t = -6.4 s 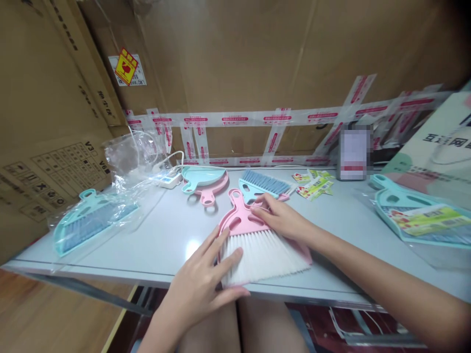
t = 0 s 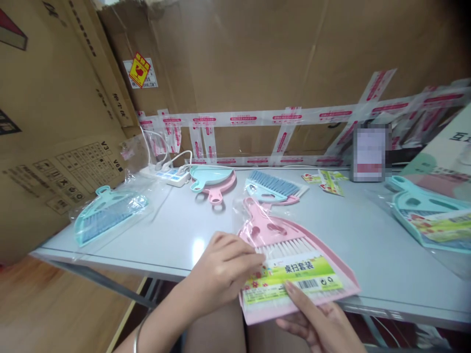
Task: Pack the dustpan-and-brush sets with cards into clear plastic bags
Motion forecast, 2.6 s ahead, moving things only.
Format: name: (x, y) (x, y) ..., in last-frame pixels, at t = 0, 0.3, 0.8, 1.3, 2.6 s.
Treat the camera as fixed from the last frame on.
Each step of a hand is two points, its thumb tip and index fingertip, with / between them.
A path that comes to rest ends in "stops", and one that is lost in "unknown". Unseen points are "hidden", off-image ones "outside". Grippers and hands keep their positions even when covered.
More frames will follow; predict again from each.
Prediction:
pink dustpan and brush set: (286, 257) (284, 256) (280, 246) (262, 250) (256, 199)
green printed card: (291, 278) (290, 277) (286, 268) (263, 275) (258, 205)
clear plastic bag: (269, 240) (260, 237) (276, 243) (263, 254) (257, 217)
left hand: (253, 267)/(264, 261) (213, 234)/(209, 220) (257, 268)/(248, 237) (232, 259)/(226, 233) (239, 217)/(220, 199)
right hand: (279, 281)/(274, 268) (278, 281)/(271, 265) (270, 274)/(263, 265) unknown

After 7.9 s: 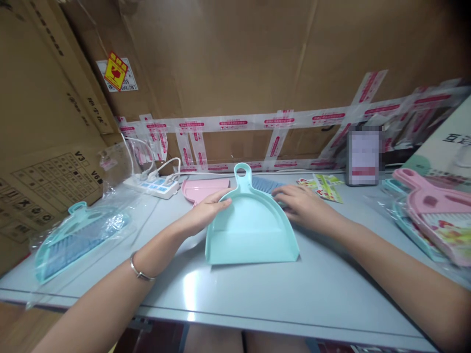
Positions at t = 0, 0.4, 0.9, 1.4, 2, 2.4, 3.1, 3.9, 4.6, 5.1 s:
teal dustpan: (250, 226) (252, 225) (263, 235) (257, 236) (252, 231) (247, 212) (242, 202) (246, 204) (252, 204) (266, 200)
teal brush with blue bristles: (268, 187) (330, 157) (257, 227) (252, 228) (250, 224) (244, 208) (238, 195) (238, 199) (247, 199) (261, 196)
green printed card: (326, 188) (326, 188) (326, 188) (326, 188) (322, 179) (317, 168) (247, 203) (254, 208) (257, 206) (269, 201)
clear plastic bag: (107, 223) (107, 223) (107, 223) (107, 223) (107, 223) (107, 223) (107, 223) (107, 223) (107, 223) (111, 214)
left hand: (237, 200)/(241, 188) (237, 199)/(239, 190) (253, 207)/(249, 201) (246, 205)/(243, 205) (242, 202)/(240, 200) (230, 194)/(228, 192) (245, 199)/(232, 191) (248, 201)/(242, 192) (252, 201)/(246, 189) (121, 207)/(123, 215)
right hand: (279, 207)/(274, 207) (352, 146)/(342, 155) (267, 195)/(272, 192) (260, 202)/(252, 204) unknown

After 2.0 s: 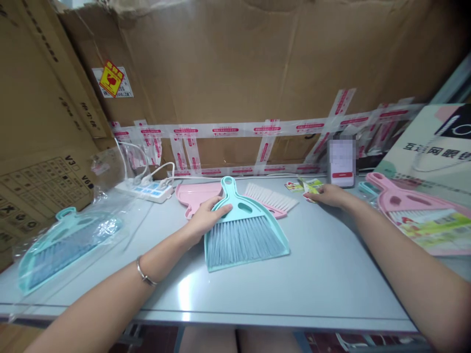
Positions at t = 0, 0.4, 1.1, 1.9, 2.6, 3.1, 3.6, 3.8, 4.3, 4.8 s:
teal dustpan: (243, 231) (238, 215) (233, 205) (236, 206) (242, 206) (255, 202) (288, 191) (290, 194) (294, 192) (304, 197)
teal brush with blue bristles: (240, 225) (235, 210) (229, 198) (229, 201) (236, 200) (249, 198) (285, 186) (287, 189) (291, 188) (300, 193)
green printed card: (304, 182) (297, 173) (237, 205) (243, 209) (246, 207) (256, 203) (295, 188) (296, 192) (301, 190) (312, 194)
clear plastic bag: (98, 228) (98, 228) (98, 228) (98, 228) (98, 228) (103, 219) (187, 243) (188, 256) (157, 186) (212, 225)
left hand: (233, 205)/(231, 203) (222, 197)/(220, 196) (236, 202)/(224, 195) (238, 203)/(233, 195) (242, 203)/(237, 192) (113, 212)/(115, 220) (166, 260)/(179, 261) (150, 263)/(167, 271) (125, 171)/(141, 169) (189, 243)/(170, 219)

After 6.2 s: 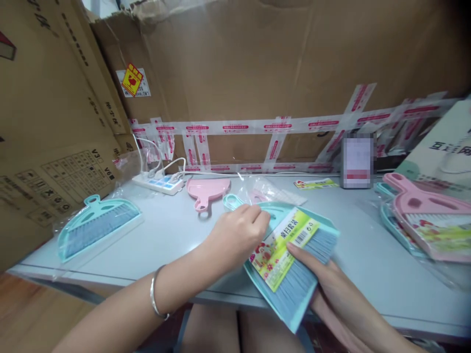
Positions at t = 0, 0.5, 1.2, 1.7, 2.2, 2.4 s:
teal dustpan: (283, 252) (271, 238) (257, 225) (257, 222) (251, 226) (251, 226)
teal brush with blue bristles: (280, 247) (268, 234) (253, 217) (252, 217) (248, 221) (248, 222)
green printed card: (284, 248) (271, 242) (255, 229) (256, 224) (248, 225) (247, 226)
clear plastic bag: (261, 201) (255, 209) (253, 214) (258, 229) (251, 235) (250, 237)
left hand: (258, 220)/(257, 229) (253, 225)/(252, 233) (225, 210)/(236, 208) (244, 238)/(248, 229) (219, 228)/(229, 236) (220, 227)/(230, 241)
right hand: (282, 241)/(282, 230) (268, 232)/(268, 221) (255, 230)/(263, 214) (253, 228)/(258, 212) (303, 293)/(303, 276) (295, 257)/(287, 251)

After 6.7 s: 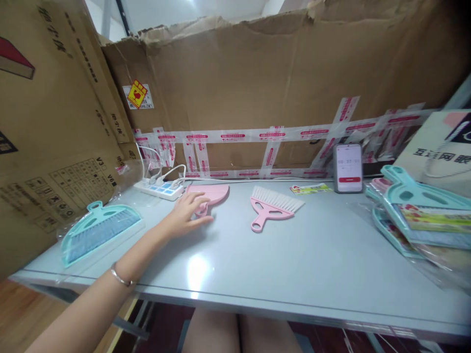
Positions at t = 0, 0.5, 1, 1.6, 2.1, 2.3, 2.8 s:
pink dustpan: (209, 194) (209, 194) (208, 195) (208, 196) (212, 197) (212, 242) (227, 233)
pink brush with white bristles: (271, 208) (272, 206) (271, 253) (249, 205) (265, 192) stops
left hand: (211, 217)/(211, 202) (259, 223)/(259, 226) (240, 179)/(245, 188) (201, 203)/(188, 206) (188, 200)/(188, 201) (191, 204)/(192, 207) (211, 207)/(195, 218)

